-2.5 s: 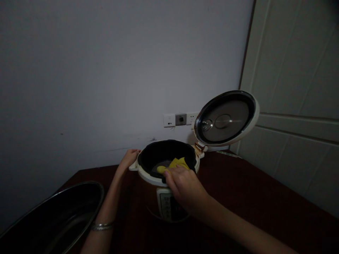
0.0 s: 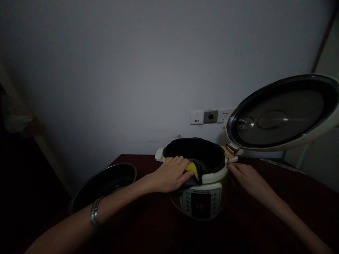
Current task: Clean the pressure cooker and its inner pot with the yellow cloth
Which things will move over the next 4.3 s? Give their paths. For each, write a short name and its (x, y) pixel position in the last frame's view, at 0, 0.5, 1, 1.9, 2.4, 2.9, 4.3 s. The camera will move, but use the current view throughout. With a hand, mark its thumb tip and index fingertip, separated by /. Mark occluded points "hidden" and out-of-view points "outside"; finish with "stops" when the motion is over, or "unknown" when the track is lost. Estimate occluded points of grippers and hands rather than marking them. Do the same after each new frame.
yellow cloth with dark backing: (186, 171) (172, 166) (169, 163) (164, 155) (165, 151) (166, 145) (198, 138)
left hand: (195, 173)/(191, 170) (176, 163)/(179, 158) (176, 175)/(181, 158) (168, 157)/(164, 147) (171, 149)/(168, 155) (179, 140)/(176, 145) (190, 139)/(200, 137)

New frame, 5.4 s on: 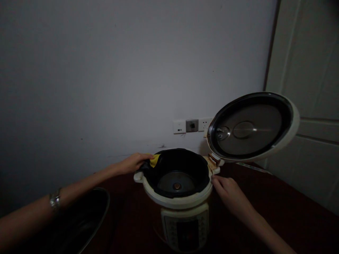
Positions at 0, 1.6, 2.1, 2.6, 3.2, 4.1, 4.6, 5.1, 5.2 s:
yellow cloth with dark backing: (151, 162) (142, 168) (135, 177) (129, 155) (130, 181) (141, 172) (136, 183) (116, 210) (130, 219)
left hand: (145, 162)/(156, 159) (135, 170)/(146, 165) (126, 186)/(143, 183) (124, 153)/(131, 147) (116, 193)/(140, 181) (136, 184)/(151, 167) (130, 186)/(145, 174) (126, 176)/(135, 168) (138, 172)/(144, 164)

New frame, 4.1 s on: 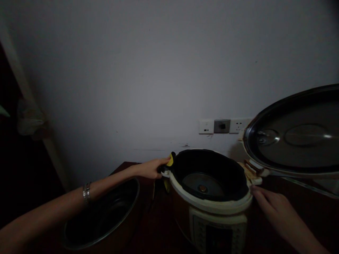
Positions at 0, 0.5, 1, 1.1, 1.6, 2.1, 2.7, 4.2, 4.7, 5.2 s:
yellow cloth with dark backing: (167, 167) (162, 175) (153, 195) (168, 207) (261, 193) (296, 172) (260, 137) (246, 168) (227, 145) (227, 154)
left hand: (163, 177)/(177, 163) (157, 177)/(171, 169) (161, 167)/(167, 161) (175, 165)/(178, 158) (231, 206)/(251, 152) (282, 155)/(282, 131) (191, 137)/(191, 129) (175, 151)/(176, 155) stops

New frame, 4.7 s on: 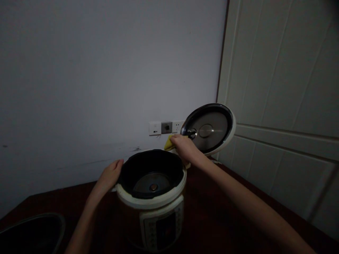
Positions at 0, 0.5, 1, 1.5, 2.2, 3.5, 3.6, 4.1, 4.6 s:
yellow cloth with dark backing: (170, 144) (171, 151) (185, 161) (168, 145) (184, 161) (176, 153) (178, 153) (189, 165) (186, 168)
right hand: (179, 145)/(172, 143) (173, 155)/(172, 157) (188, 167)/(183, 167) (175, 149)/(170, 148) (187, 165)/(181, 165) (179, 157)/(178, 158) (181, 158)/(180, 160) (192, 165)/(187, 166) (193, 178)/(181, 162)

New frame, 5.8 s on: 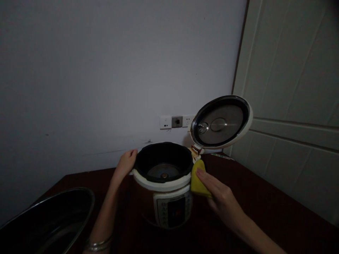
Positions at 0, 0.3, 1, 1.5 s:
yellow cloth with dark backing: (200, 180) (185, 190) (143, 176) (159, 192)
right hand: (210, 190)/(195, 172) (191, 204)/(173, 192) (121, 190)/(123, 183) (153, 210)/(143, 198)

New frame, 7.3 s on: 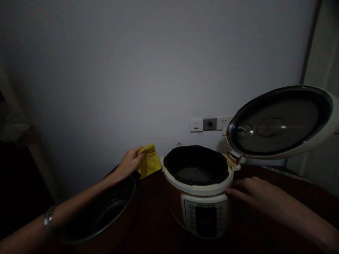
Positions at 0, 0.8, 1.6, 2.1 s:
yellow cloth with dark backing: (149, 161) (201, 226) (265, 207) (212, 141)
left hand: (147, 155)/(151, 153) (192, 219)/(206, 202) (193, 154)/(200, 141) (158, 154)/(160, 150)
right hand: (228, 190)/(234, 194) (233, 203)/(220, 182) (270, 199)/(259, 193) (222, 148)/(211, 139)

